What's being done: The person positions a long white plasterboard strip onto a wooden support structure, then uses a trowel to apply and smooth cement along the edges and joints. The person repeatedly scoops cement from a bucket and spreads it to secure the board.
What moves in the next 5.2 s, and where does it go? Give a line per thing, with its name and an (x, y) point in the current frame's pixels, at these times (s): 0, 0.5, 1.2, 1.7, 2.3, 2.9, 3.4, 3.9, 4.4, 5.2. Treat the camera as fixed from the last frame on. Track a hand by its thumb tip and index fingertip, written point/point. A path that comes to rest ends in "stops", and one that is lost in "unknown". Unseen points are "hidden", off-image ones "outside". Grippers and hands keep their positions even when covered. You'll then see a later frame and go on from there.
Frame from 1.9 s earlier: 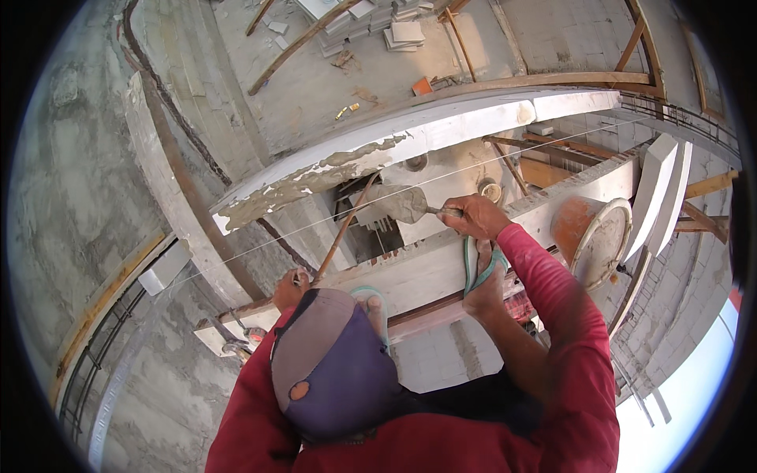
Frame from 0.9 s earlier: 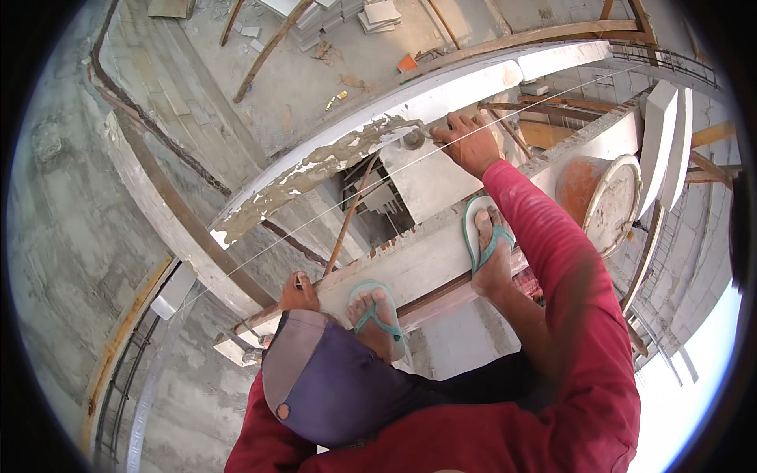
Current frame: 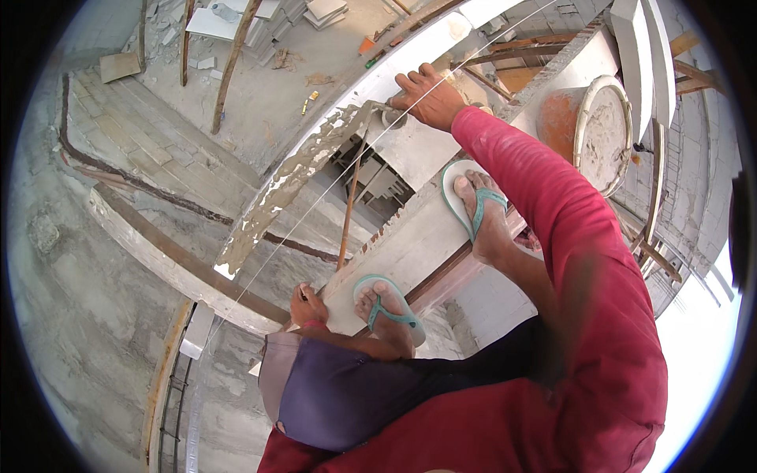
wooden-handled trowel: (384, 108) (363, 116) (395, 99) (373, 98) (620, 206) (610, 172) (599, 184) stops
long white block: (633, 65) (633, 65) (633, 65) (633, 65) (633, 65) (633, 65) (633, 65) (678, 84) (667, 82) (668, 89)
left hand: (305, 284)/(308, 282) (303, 285)/(306, 284) (305, 284)/(307, 285) (312, 280)/(313, 281) (303, 269)/(308, 270) outside/(416, 1) (618, 22)/(586, 1) (629, 23)/(599, 1) (614, 36)/(583, 12) (587, 6)/(549, 5)
right hand: (408, 102)/(396, 103) (381, 115)/(376, 114) (414, 108)/(407, 97) (401, 116)/(399, 101) (649, 249)/(653, 223) (627, 193)/(625, 177) (629, 132)/(616, 130) (632, 86)/(622, 110) (621, 96)/(620, 119) (645, 133)/(637, 150)

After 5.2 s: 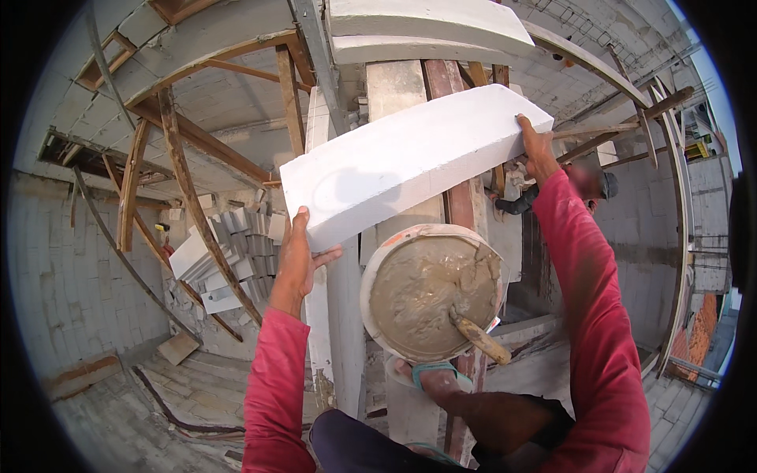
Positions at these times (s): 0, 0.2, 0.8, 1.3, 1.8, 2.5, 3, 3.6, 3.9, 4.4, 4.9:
long white block: (414, 156) (413, 144) (422, 110) (404, 143) (297, 227) (278, 460) (312, 459) (319, 460) (323, 459) stops
left hand: (303, 205)/(311, 212) (292, 180)/(298, 193) (302, 189)/(292, 133) (314, 202)/(311, 155) (211, 349)/(176, 331) outside outside outside outside outside outside
right hand: (517, 116)/(537, 127) (508, 95)/(540, 96) (467, 107)/(493, 74) (502, 120)/(496, 91) (505, 121)/(474, 73) (280, 385)/(238, 393) (316, 411)/(283, 413) (328, 417)/(290, 414) (329, 415)/(295, 417) (329, 414)/(296, 414) (324, 411)/(297, 414)

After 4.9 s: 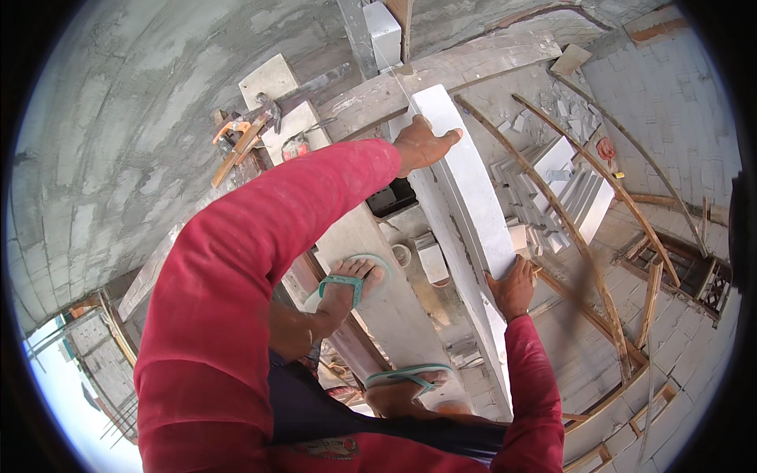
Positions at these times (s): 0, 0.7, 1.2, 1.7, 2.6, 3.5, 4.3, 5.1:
left hand: (459, 136)/(421, 127) (477, 182)/(440, 166) (476, 178)/(440, 165) (474, 179)/(440, 165) (461, 161)/(414, 147) (434, 117)/(408, 99) (433, 119)/(405, 98) (428, 118)/(399, 97)
right hand: (487, 275)/(515, 259) (490, 274)/(516, 257) (488, 271)/(516, 255) (485, 272)/(514, 254) (489, 261)/(507, 243) stops

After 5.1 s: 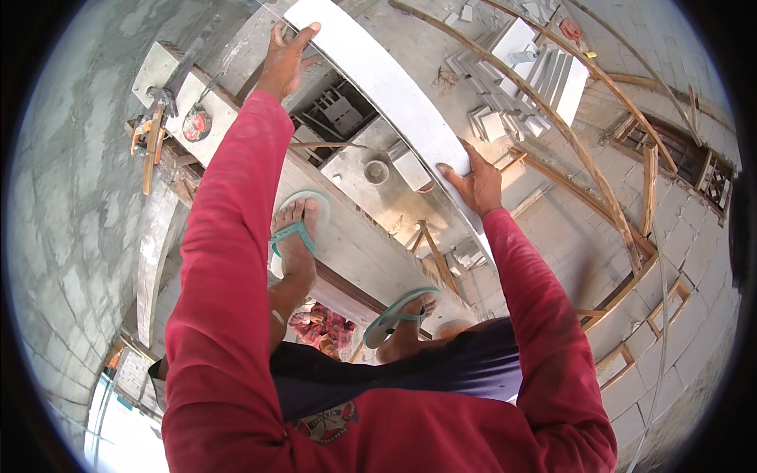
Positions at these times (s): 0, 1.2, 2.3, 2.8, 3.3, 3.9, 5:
long white block: (388, 89) (405, 124) (409, 103) (401, 118) (401, 112) (396, 107) (406, 102)
left hand: (319, 29)/(289, 20) (285, 21)/(281, 14) outside/(285, 1) (296, 11)/(292, 23) (296, 14)/(286, 18) (316, 32)/(283, 25) (331, 31)/(296, 23)
right hand: (438, 169)/(459, 142) (485, 185)/(492, 188) (482, 165)/(473, 178) (482, 177)/(470, 189) (479, 175)/(474, 185) (479, 198)/(488, 200) (495, 201)/(492, 207)

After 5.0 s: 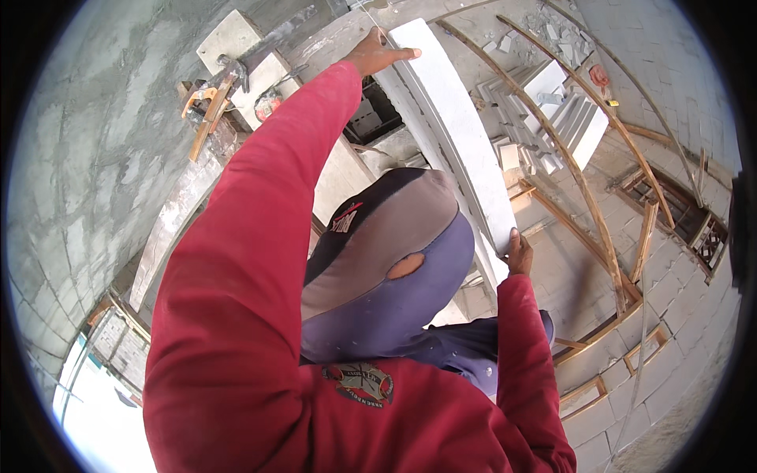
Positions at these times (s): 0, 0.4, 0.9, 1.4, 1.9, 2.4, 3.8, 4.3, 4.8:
left hand: (419, 54)/(379, 32) (419, 52)/(384, 36) (418, 53)/(390, 37) (419, 53)/(391, 38) (415, 55)/(389, 41) (415, 55)/(383, 30) (428, 78)/(389, 58) (375, 83)/(384, 87) (377, 63)/(389, 63)

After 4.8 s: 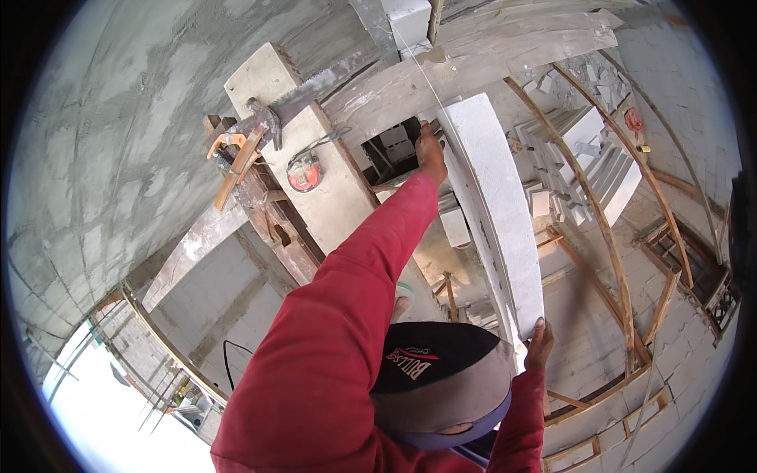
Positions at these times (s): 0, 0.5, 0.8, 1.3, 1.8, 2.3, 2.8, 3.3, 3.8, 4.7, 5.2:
long white block: (503, 210) (491, 203) (497, 209) (500, 210) (497, 211) (500, 217) (500, 217) (502, 220) (499, 219) (501, 218) (492, 191)
left hand: (423, 122)/(436, 121) (422, 126)/(413, 114) (471, 132)/(445, 101) (468, 131)/(441, 102) (465, 132)/(439, 101) (477, 162)/(434, 121) (482, 169)/(434, 119) (482, 166)/(428, 104) stops
right hand: (542, 320)/(537, 316) (537, 319)/(536, 315) (537, 318)/(535, 314) (535, 316)/(535, 312) (534, 315)/(536, 311) (532, 313)/(533, 310) (533, 310)/(535, 308) (535, 309)/(535, 308) (533, 309)/(534, 310) (564, 282)/(552, 296) (532, 231)/(520, 254)

